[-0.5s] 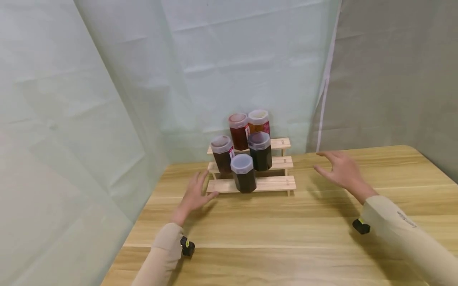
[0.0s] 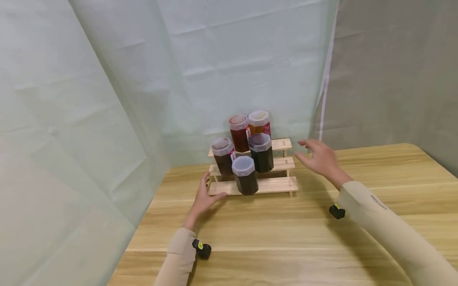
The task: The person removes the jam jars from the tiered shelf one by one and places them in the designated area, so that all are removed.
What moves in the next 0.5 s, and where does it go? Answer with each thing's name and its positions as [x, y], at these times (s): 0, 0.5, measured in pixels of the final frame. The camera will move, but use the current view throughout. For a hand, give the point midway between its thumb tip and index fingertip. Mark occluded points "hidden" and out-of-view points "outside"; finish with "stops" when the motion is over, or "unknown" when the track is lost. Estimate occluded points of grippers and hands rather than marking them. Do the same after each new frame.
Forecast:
right hand: [290, 148] [281, 133]

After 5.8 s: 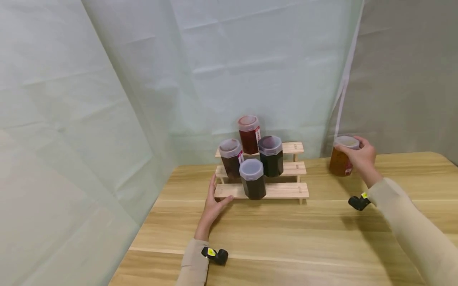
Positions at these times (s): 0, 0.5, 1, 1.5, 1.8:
right hand: [338, 141] [337, 141] [346, 134] [316, 125] [282, 125]

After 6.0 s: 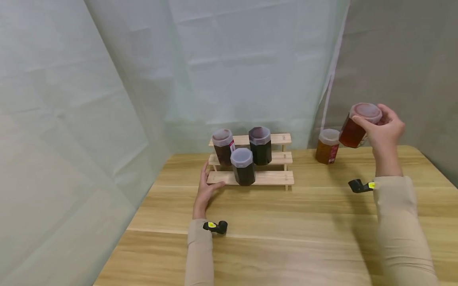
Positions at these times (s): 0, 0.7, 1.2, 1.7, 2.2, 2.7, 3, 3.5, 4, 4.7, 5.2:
red jam jar: [359, 125] [355, 147] [350, 149] stops
blackish jam jar with purple lid: [260, 146] [260, 146] [260, 146] [260, 146] [260, 146] [260, 146] [260, 146] [262, 147] [262, 147] [266, 144] [275, 139]
right hand: [358, 111] [354, 134] [347, 139] [345, 128] [298, 135] [266, 133] [258, 135] [253, 138] [253, 139] [258, 136] [269, 130]

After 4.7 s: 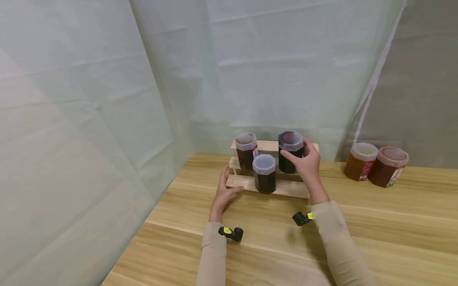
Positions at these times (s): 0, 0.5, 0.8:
blackish jam jar with purple lid: [291, 152] [302, 147] hidden
right hand: [284, 143] [296, 137] unknown

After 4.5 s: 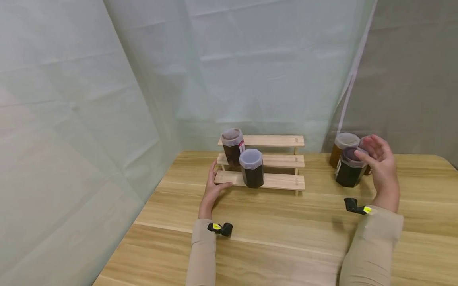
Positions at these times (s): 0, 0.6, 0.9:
right hand: [356, 144] [341, 136] [328, 136]

